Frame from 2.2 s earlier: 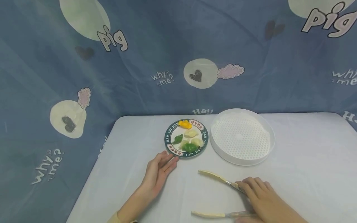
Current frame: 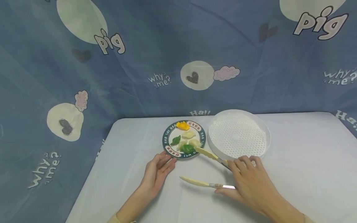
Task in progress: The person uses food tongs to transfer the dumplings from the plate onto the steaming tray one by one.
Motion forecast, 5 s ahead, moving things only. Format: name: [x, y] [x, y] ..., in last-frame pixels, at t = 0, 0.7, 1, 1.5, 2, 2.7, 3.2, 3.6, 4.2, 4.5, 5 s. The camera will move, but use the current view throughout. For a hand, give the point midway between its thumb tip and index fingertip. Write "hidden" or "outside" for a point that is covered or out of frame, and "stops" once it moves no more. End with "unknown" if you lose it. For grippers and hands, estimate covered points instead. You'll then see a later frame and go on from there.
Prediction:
metal tongs with cream tips: [218, 173] [212, 164] [212, 163] [210, 161] [211, 160] [211, 160] [212, 161] [221, 156] [241, 146] stops
green dumpling: [187, 149] [187, 149] [187, 149] [187, 149] [187, 149] [187, 150] [188, 150] [195, 142] [218, 131] [221, 132] [220, 134]
right hand: [216, 177] [210, 167] [209, 166] [208, 166] [208, 164] [207, 163] [209, 164] [220, 161] [240, 151] stops

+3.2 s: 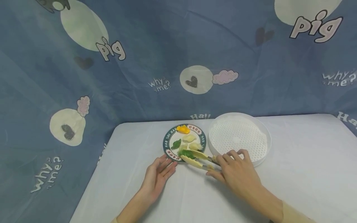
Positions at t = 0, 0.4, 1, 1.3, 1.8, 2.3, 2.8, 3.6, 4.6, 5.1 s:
metal tongs with cream tips: [210, 164] [219, 158] [240, 148] [241, 148] [240, 150] [240, 149] [232, 150] [204, 154] [196, 155] [197, 157]
green dumpling: [188, 154] [195, 145] [218, 134] [221, 135] [220, 137] [219, 140] stops
right hand: [209, 167] [220, 164] [239, 154] [240, 154] [238, 154] [239, 154] [228, 153] [202, 159] [195, 159] [197, 162]

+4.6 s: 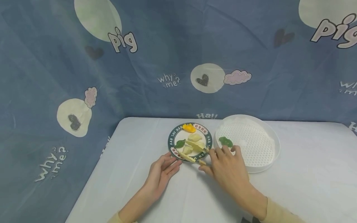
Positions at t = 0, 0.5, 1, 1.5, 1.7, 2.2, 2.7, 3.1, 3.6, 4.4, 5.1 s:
metal tongs with cream tips: [203, 156] [203, 158] [204, 159] [205, 159] [207, 159] [216, 152] [236, 142] [247, 139] [250, 142] stops
white dumpling: [187, 149] [187, 151] [187, 152] [189, 153] [190, 151] [196, 143] [215, 131] [227, 128] [230, 131] stops
right hand: [202, 160] [203, 163] [203, 163] [206, 164] [207, 163] [216, 157] [233, 147] [244, 141] [247, 146] stops

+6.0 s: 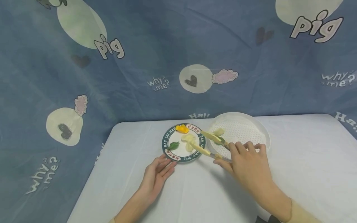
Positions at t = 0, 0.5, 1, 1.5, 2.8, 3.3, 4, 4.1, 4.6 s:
metal tongs with cream tips: [220, 151] [210, 154] [207, 151] [206, 152] [211, 150] [220, 146] [241, 144] [242, 144] [248, 144]
white dumpling: [190, 147] [190, 147] [190, 147] [190, 146] [193, 142] [200, 137] [221, 133] [223, 132] [229, 134]
right hand: [217, 153] [209, 159] [208, 155] [206, 158] [210, 154] [218, 148] [238, 146] [240, 146] [247, 148]

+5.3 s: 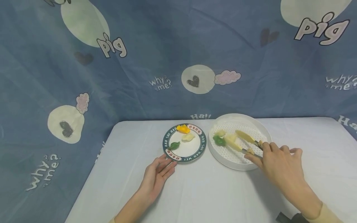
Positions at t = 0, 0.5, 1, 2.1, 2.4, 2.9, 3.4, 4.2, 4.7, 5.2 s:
metal tongs with cream tips: [250, 147] [238, 145] [205, 152] [191, 151] [191, 152] [192, 151] [198, 151] [221, 142] [235, 135] [245, 133]
green dumpling: [175, 146] [175, 146] [175, 146] [175, 146] [175, 146] [175, 146] [181, 144] [200, 133] [216, 125] [227, 124]
right hand: [249, 152] [236, 149] [205, 156] [189, 156] [190, 156] [190, 156] [196, 154] [219, 146] [233, 139] [243, 138]

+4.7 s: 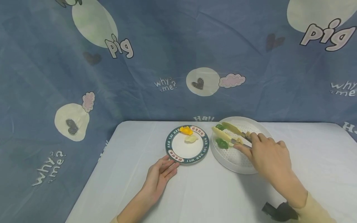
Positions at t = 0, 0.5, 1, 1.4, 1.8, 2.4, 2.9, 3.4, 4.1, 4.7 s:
metal tongs with cream tips: [239, 138] [248, 136] [250, 137] [251, 137] [251, 136] [238, 138] [219, 143] [206, 145] stops
green dumpling: [220, 128] [231, 126] [234, 127] [234, 128] [232, 131] stops
right hand: [237, 142] [247, 141] [249, 142] [249, 142] [249, 140] [236, 142] [218, 148] [205, 150] [202, 148] [205, 150]

